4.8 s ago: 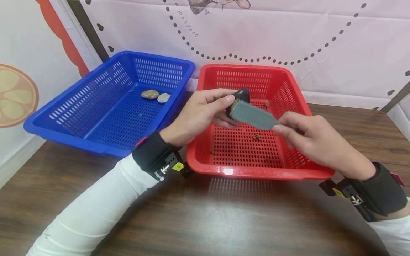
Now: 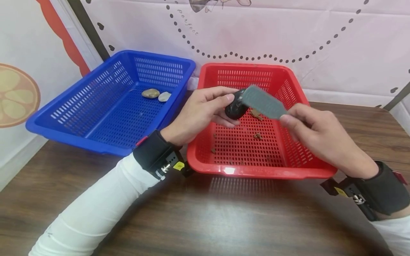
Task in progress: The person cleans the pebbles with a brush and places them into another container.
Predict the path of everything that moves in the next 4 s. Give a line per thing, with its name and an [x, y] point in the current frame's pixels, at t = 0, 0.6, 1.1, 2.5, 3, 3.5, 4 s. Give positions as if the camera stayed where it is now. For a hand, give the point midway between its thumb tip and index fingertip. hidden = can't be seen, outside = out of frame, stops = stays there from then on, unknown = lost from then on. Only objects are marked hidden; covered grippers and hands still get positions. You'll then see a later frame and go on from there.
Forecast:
gray-green brush: hidden [269, 111] [274, 104] [272, 110] [272, 108] [268, 113] [272, 106]
left hand: [228, 95] [227, 94] [228, 94] [231, 101] [234, 106] [232, 102] [231, 101]

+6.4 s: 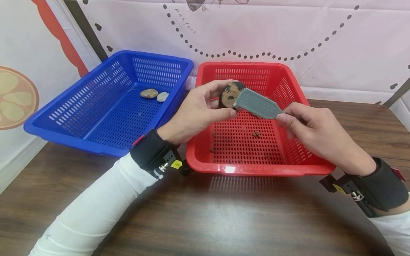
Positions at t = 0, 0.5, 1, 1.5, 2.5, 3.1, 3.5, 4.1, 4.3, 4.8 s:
gray-green brush: [267, 109] [273, 100] [267, 109] [273, 100] [269, 105] [281, 93] [267, 109] [279, 95] [264, 114] [282, 90]
right hand: [271, 125] [277, 118] [271, 127] [276, 119] [274, 123] [279, 116] [271, 126] [278, 118] [271, 126] [279, 115]

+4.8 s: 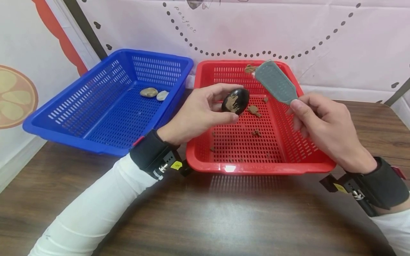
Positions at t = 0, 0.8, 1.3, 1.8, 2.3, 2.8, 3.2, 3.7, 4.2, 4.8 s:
gray-green brush: [283, 89] [269, 106] [271, 103] [263, 113] [281, 90] [270, 103] [266, 111] [272, 99] [265, 112] [269, 107]
right hand: [279, 114] [274, 122] [275, 119] [271, 124] [279, 115] [275, 120] [272, 125] [275, 119] [270, 127] [274, 122]

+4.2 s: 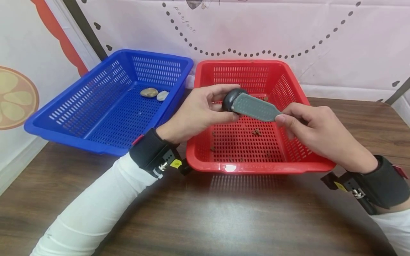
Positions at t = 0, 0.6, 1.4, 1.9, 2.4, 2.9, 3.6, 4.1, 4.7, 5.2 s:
black pebble: [233, 100] [233, 101] [233, 97] [234, 98] [234, 93] [231, 88] [228, 91] [224, 95] [227, 100] [228, 101]
gray-green brush: [265, 112] [269, 107] [266, 111] [267, 111] [275, 98] [285, 87] [281, 90] [267, 112] [271, 104] [279, 96]
left hand: [231, 102] [231, 102] [229, 99] [230, 99] [227, 90] [221, 83] [215, 79] [217, 78] [224, 87] [225, 89]
right hand: [270, 127] [274, 122] [273, 125] [276, 121] [279, 116] [283, 111] [279, 114] [275, 121] [276, 120] [279, 117]

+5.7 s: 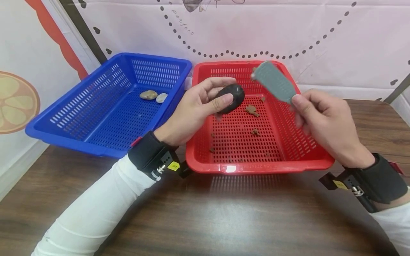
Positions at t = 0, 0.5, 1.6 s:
gray-green brush: [282, 88] [274, 104] [269, 107]
right hand: [281, 112] [281, 115] [275, 120]

